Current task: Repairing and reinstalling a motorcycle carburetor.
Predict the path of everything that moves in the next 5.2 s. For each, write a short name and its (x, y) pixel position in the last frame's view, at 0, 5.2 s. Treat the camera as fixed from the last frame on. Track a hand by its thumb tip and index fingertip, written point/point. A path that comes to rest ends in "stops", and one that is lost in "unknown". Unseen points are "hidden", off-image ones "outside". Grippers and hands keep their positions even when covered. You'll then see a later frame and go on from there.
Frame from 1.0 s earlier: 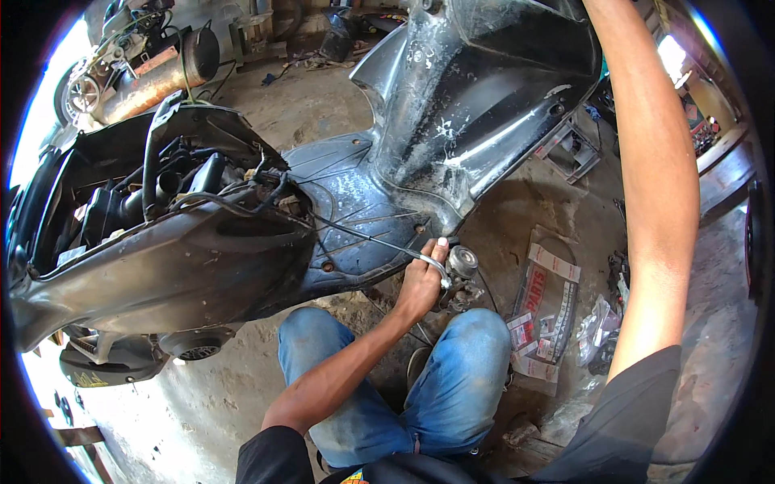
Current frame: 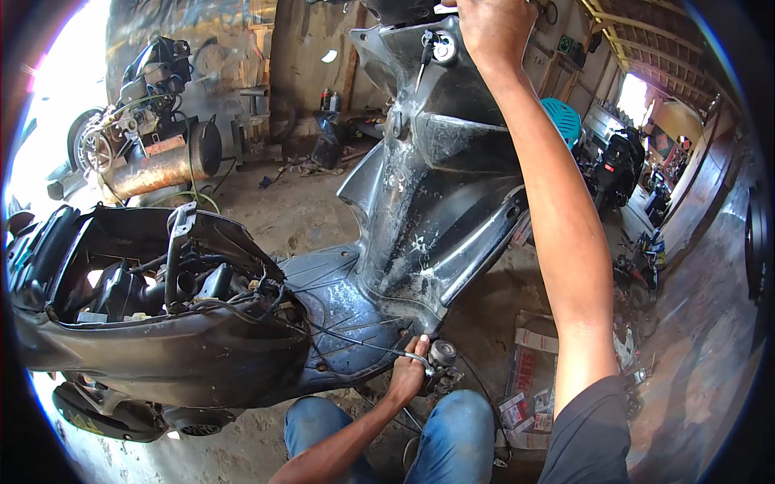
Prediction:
metal carburetor: (441, 365) (406, 370)
left hand: (424, 337)/(432, 348) (378, 341)/(399, 344)
right hand: outside (448, 44)/(490, 8)

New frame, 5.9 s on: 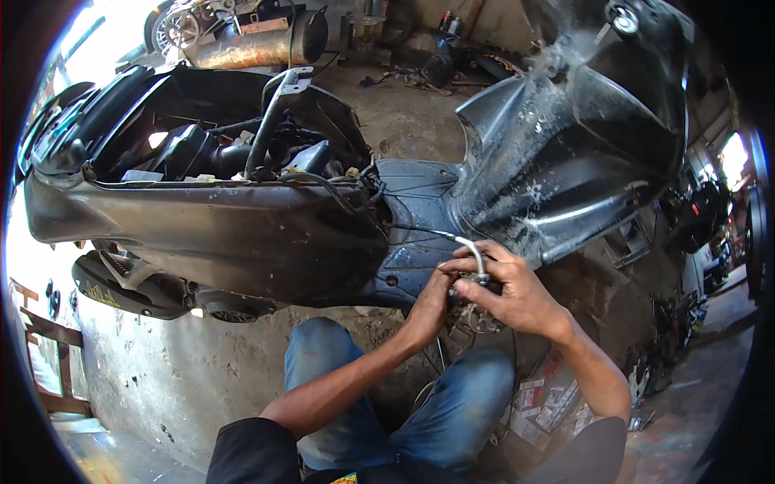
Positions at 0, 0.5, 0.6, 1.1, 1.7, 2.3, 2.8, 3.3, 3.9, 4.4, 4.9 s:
metal carburetor: (475, 300) (461, 167) (445, 147) (386, 138) (355, 142) (340, 131) (362, 157) (376, 162) (353, 156) (325, 166) (305, 166)
black rubber hose: (236, 126) (236, 126) (236, 126) (236, 126) (211, 165) (155, 169) (199, 141) hidden hidden hidden hidden
left hand: (453, 278)/(457, 259) (399, 242)/(428, 256) (405, 259)/(424, 279) (217, 307)/(252, 307) (265, 141)/(260, 139) (173, 140)/(192, 167) (214, 122)/(223, 138) (280, 149)/(274, 150) (291, 133)/(285, 156) (285, 130)/(280, 152) (290, 131)/(265, 148)
right hand: (461, 290)/(454, 266) (469, 117)/(457, 133) (457, 102)/(446, 120) (387, 109)/(378, 125) (377, 117)/(377, 133) (354, 109)/(354, 131) (382, 118)/(385, 156) (378, 120)/(389, 163) (354, 119)/(367, 165) (331, 125)/(333, 170) (343, 143)/(347, 186)

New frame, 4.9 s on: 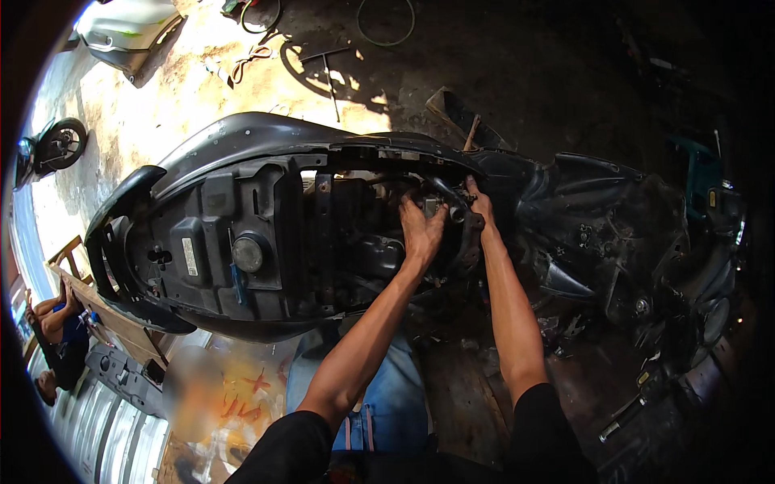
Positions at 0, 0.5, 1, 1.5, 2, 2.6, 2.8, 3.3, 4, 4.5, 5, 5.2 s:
metal carburetor: (443, 207) (449, 208) (462, 207) (468, 204) (484, 203) (497, 284) (494, 294) (499, 212) (491, 220) (483, 219) (480, 196) (485, 199)
left hand: (445, 206)/(415, 191) (452, 217)/(432, 199) (450, 211)/(443, 206) (440, 210)/(439, 203) (444, 219)/(445, 207) (430, 231)/(437, 222) (411, 247)/(419, 238) (418, 255)/(421, 243) (451, 221)/(448, 215) (456, 213)/(450, 211) (451, 215)/(440, 200) (442, 207)/(432, 193)
right hand: (468, 174)/(460, 200) (479, 174)/(470, 197) (481, 177)/(466, 193) (479, 176)/(471, 190) (492, 182)/(487, 193) (518, 261)/(516, 262) (510, 272)/(513, 272) (519, 203)/(520, 208) (500, 203)/(498, 213) (503, 200)/(494, 214) (492, 176)/(495, 194) (501, 187)/(509, 196)

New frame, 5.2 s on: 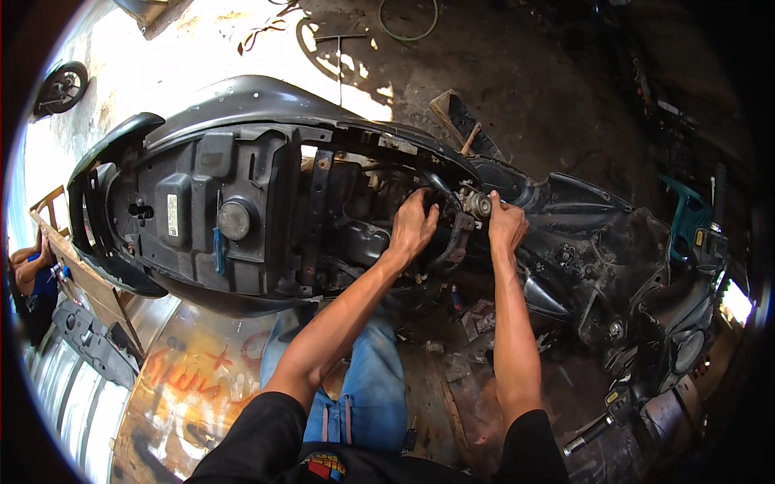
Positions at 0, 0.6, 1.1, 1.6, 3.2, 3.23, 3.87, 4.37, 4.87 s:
metal carburetor: (476, 204) (477, 218) (448, 209) (443, 208) (444, 212) (444, 211) (439, 218) (441, 212) (439, 206)
left hand: (433, 205)/(426, 190) (430, 193)/(427, 189) (420, 198)/(432, 186) (435, 217)/(421, 191) (447, 226)/(425, 200) (447, 227)/(426, 200) (429, 243)/(413, 199) (439, 238)/(418, 223) (435, 229)/(429, 215)
right hand: (494, 195)/(500, 205) (475, 239)/(483, 205) (468, 215)/(468, 216) (461, 197)/(463, 216) (474, 187)/(478, 224) (477, 190)/(478, 227) (483, 210)/(473, 235) (481, 196)/(478, 225) (463, 180)/(469, 205)

